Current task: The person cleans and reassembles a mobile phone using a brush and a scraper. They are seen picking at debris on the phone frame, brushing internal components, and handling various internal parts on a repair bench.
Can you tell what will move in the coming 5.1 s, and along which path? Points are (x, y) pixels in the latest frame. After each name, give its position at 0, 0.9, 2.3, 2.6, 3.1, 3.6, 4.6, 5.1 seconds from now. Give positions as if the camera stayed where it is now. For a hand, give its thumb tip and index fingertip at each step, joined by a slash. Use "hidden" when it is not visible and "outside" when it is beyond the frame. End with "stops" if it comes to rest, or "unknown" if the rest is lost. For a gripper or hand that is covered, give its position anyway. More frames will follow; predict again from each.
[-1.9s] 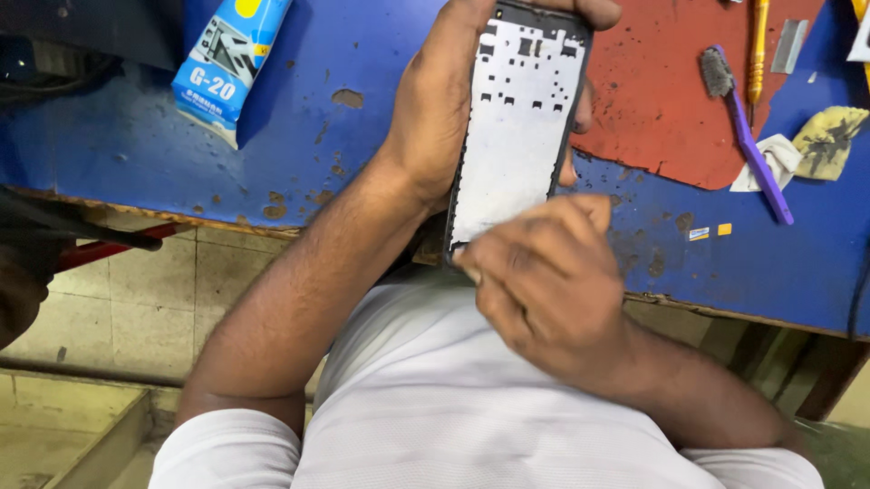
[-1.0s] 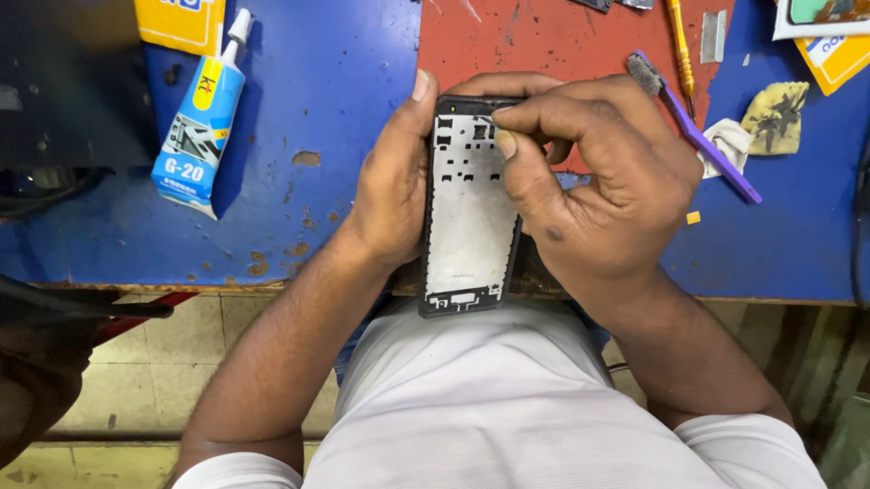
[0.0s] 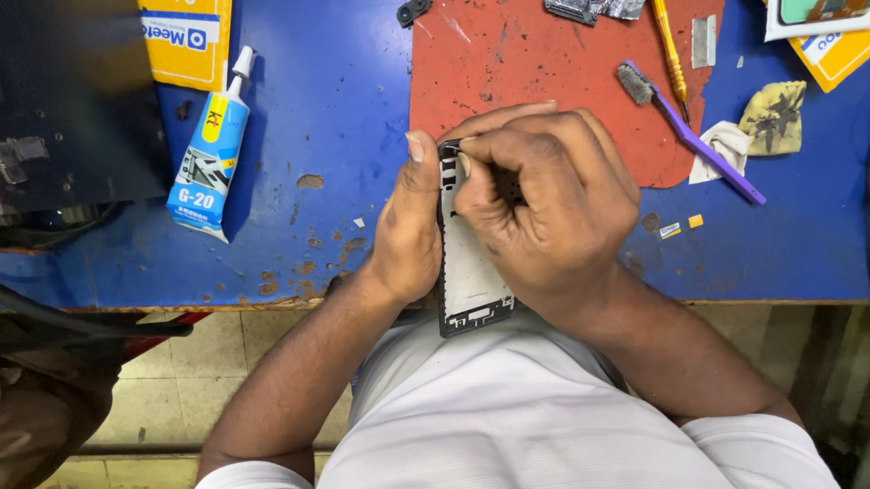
black phone frame: (472, 244) (459, 225) (439, 221) (448, 234) (444, 256) (458, 263) (448, 233) (462, 270)
purple toothbrush: (691, 136) (691, 136) (691, 136) (677, 122) (572, 176) (562, 184) (638, 166) (624, 118)
thin metal scraper blade: (455, 149) hidden (526, 185) stops
left hand: (412, 142)/(484, 147) (344, 165)/(461, 91) (333, 152)/(464, 122) (352, 151)/(461, 149) (372, 159)/(473, 158) (389, 156)/(489, 166) (367, 125)/(476, 137) (401, 147)/(516, 175)
right hand: (462, 156)/(481, 147) (593, 165)/(589, 149) (607, 171)/(609, 160) (670, 137)/(675, 111) (519, 169)/(536, 178) (527, 187)/(534, 186) (606, 163)/(628, 173) (522, 150)/(555, 161)

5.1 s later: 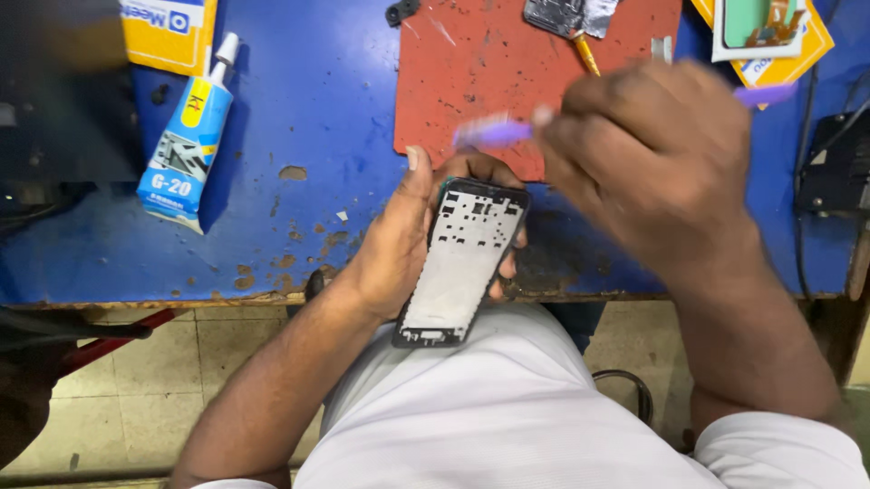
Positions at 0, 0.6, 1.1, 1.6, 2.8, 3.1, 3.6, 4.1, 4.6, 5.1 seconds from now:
black phone frame: (459, 264) (450, 235) (470, 184) (529, 154) (532, 152) (530, 153) (522, 158) (528, 154) (527, 154) (524, 161)
purple toothbrush: (618, 115) (662, 141) (651, 166) stops
teal circuit board with wire: hidden hidden (402, 141) (448, 160) (460, 161) (460, 157) (459, 157) (459, 156) (459, 155) (461, 164)
left hand: (404, 142)/(510, 174) (381, 134)/(475, 142) (370, 157)/(448, 98) (380, 141)/(439, 93) (449, 154)/(438, 143) (452, 150)/(443, 141) (454, 148)/(447, 144) (453, 157)/(449, 134) (451, 146)/(447, 148) (432, 119)/(442, 157)
right hand: (523, 145)/(556, 154) (644, 142)/(656, 135) (487, 280)/(533, 191) (526, 248)/(563, 155) (532, 248)/(560, 163) stops

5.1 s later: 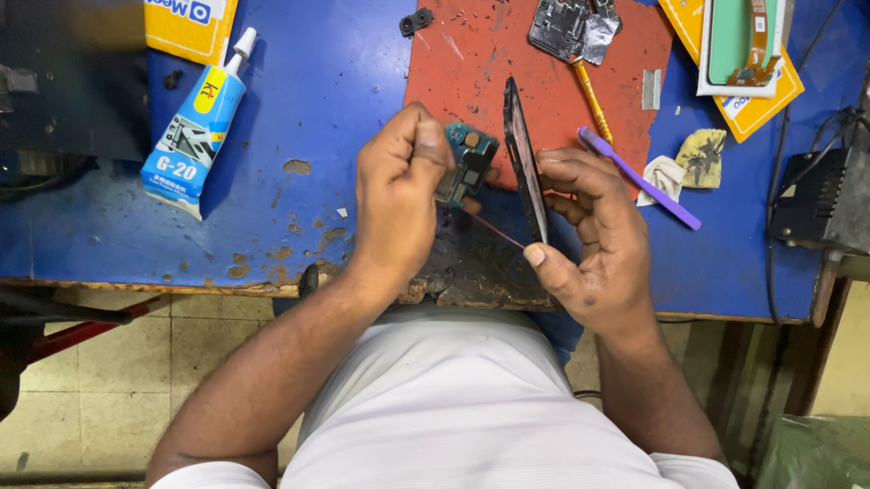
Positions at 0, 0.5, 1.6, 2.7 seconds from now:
black phone frame: (525, 166) (574, 145) (616, 103) (549, 98)
teal circuit board with wire: (465, 166) (495, 140) (518, 125) (505, 147)
left hand: (441, 122)/(447, 159) (469, 85)/(456, 100) (521, 137)/(527, 117) (511, 163)/(529, 109)
right hand: (530, 250)/(556, 170) (592, 214)/(593, 143) (664, 131)/(627, 87) (539, 154)/(539, 142)

